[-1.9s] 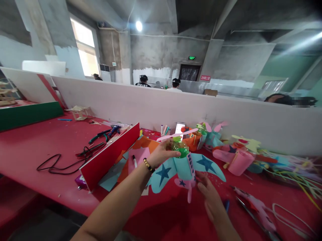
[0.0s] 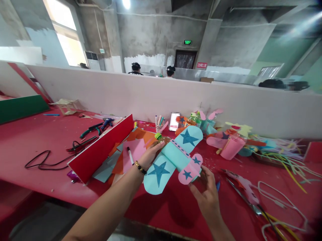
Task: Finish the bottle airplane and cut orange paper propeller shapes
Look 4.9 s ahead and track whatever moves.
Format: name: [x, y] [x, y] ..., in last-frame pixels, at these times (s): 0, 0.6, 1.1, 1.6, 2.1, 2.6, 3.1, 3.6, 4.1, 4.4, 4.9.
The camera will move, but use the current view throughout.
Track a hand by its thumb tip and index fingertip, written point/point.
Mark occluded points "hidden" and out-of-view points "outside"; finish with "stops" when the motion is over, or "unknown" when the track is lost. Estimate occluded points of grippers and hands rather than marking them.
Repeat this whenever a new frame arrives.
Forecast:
bottle airplane with blue star wings and pink tail: [175, 155] [180, 157] [174, 161] [175, 162] [190, 161] [182, 140] [178, 143] [179, 144] [189, 153] [194, 162] [218, 138]
left hand: [165, 142]/[169, 142] [162, 149]/[166, 148] [191, 187]/[196, 180] [194, 183]/[196, 173] [145, 146]/[144, 145] [184, 166]/[188, 153] [187, 165]/[182, 150] [179, 166]/[179, 152] [183, 178]/[185, 165] [185, 189]/[189, 159] [184, 168]/[182, 162]
right hand: [191, 181]/[201, 167] [195, 184]/[207, 170] [190, 199]/[202, 180] [192, 203]/[204, 183] [209, 182]/[215, 172] [187, 164]/[202, 158] [182, 165]/[195, 160] [207, 160]/[203, 152] [212, 150]/[208, 134] [201, 160]/[197, 142] [217, 134]/[221, 127]

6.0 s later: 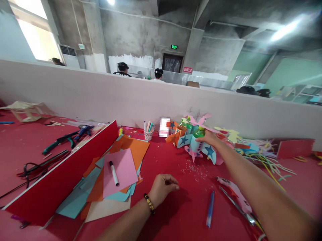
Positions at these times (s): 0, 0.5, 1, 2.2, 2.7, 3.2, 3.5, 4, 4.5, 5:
bottle airplane with blue star wings and pink tail: [197, 143] [197, 143] [197, 143] [197, 144] [195, 148] [191, 161] [194, 166] [180, 204] [168, 212] [172, 198]
left hand: [180, 186]/[178, 186] [177, 184]/[178, 182] [176, 181]/[178, 183] [175, 180]/[174, 185] [174, 179]/[175, 181] [178, 185]/[179, 171] [182, 192]/[183, 179] outside/[150, 211] outside/[149, 240] [161, 210]/[159, 204]
right hand: [196, 138]/[199, 129] [197, 139]/[199, 127] [198, 140]/[199, 130] [199, 140]/[201, 131] [198, 141]/[199, 134] [200, 152]/[195, 146] [203, 155]/[197, 149] [188, 187]/[180, 180] [179, 191]/[178, 200] [161, 203]/[157, 198]

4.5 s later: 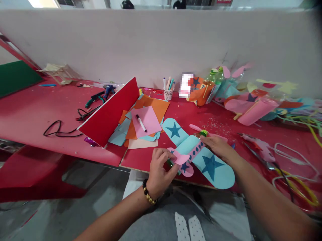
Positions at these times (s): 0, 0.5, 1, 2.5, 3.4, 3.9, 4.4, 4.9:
bottle airplane with blue star wings and pink tail: [190, 149] [196, 139] [197, 133] [199, 132] [200, 134] stops
left hand: [176, 163]/[176, 161] [185, 146]/[183, 142] [183, 134]/[182, 134] stops
right hand: [201, 137]/[199, 144] [185, 142]/[181, 139] [188, 133]/[184, 131] [204, 124]/[204, 122] [200, 136]/[204, 131] [223, 129]/[224, 129] [216, 136]/[217, 133] [220, 136]/[216, 132]

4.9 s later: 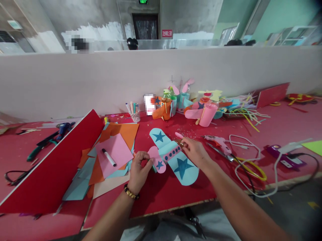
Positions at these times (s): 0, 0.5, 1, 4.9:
bottle airplane with blue star wings and pink tail: [170, 152] [172, 156] [170, 155] [158, 137]
left hand: [152, 159]/[149, 160] [152, 161]/[149, 157] [152, 161]/[149, 151] [155, 148]/[159, 142]
right hand: [185, 148]/[181, 145] [194, 139]/[193, 139] [191, 140]/[190, 131] [171, 142]/[169, 135]

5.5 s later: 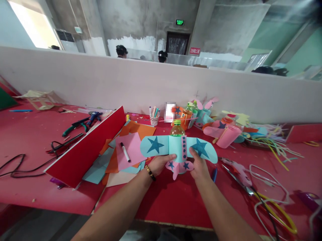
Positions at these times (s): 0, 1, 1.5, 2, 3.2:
bottle airplane with blue star wings and pink tail: [178, 147] [182, 151] [183, 152] [184, 154] [177, 145]
left hand: [176, 155]/[180, 153] [178, 161]/[181, 161] [178, 163]/[181, 160] [178, 164]/[180, 163] [175, 155]/[179, 156]
right hand: [189, 148]/[190, 143] [191, 151]/[189, 134] [192, 148]/[190, 136] [193, 146]/[190, 137] [184, 174]/[180, 160]

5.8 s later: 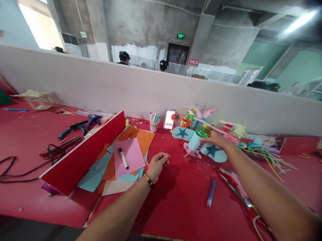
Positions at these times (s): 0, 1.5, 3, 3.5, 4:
pink paper sheet: [128, 157] [128, 157] [129, 156] [129, 165] [125, 165]
white marker with black cap: [123, 159] [123, 159] [122, 157] [119, 167] [117, 166]
left hand: [169, 155]/[169, 158] [171, 157]/[169, 156] [135, 173]/[136, 162] [129, 186]/[128, 171] [122, 185]/[124, 169]

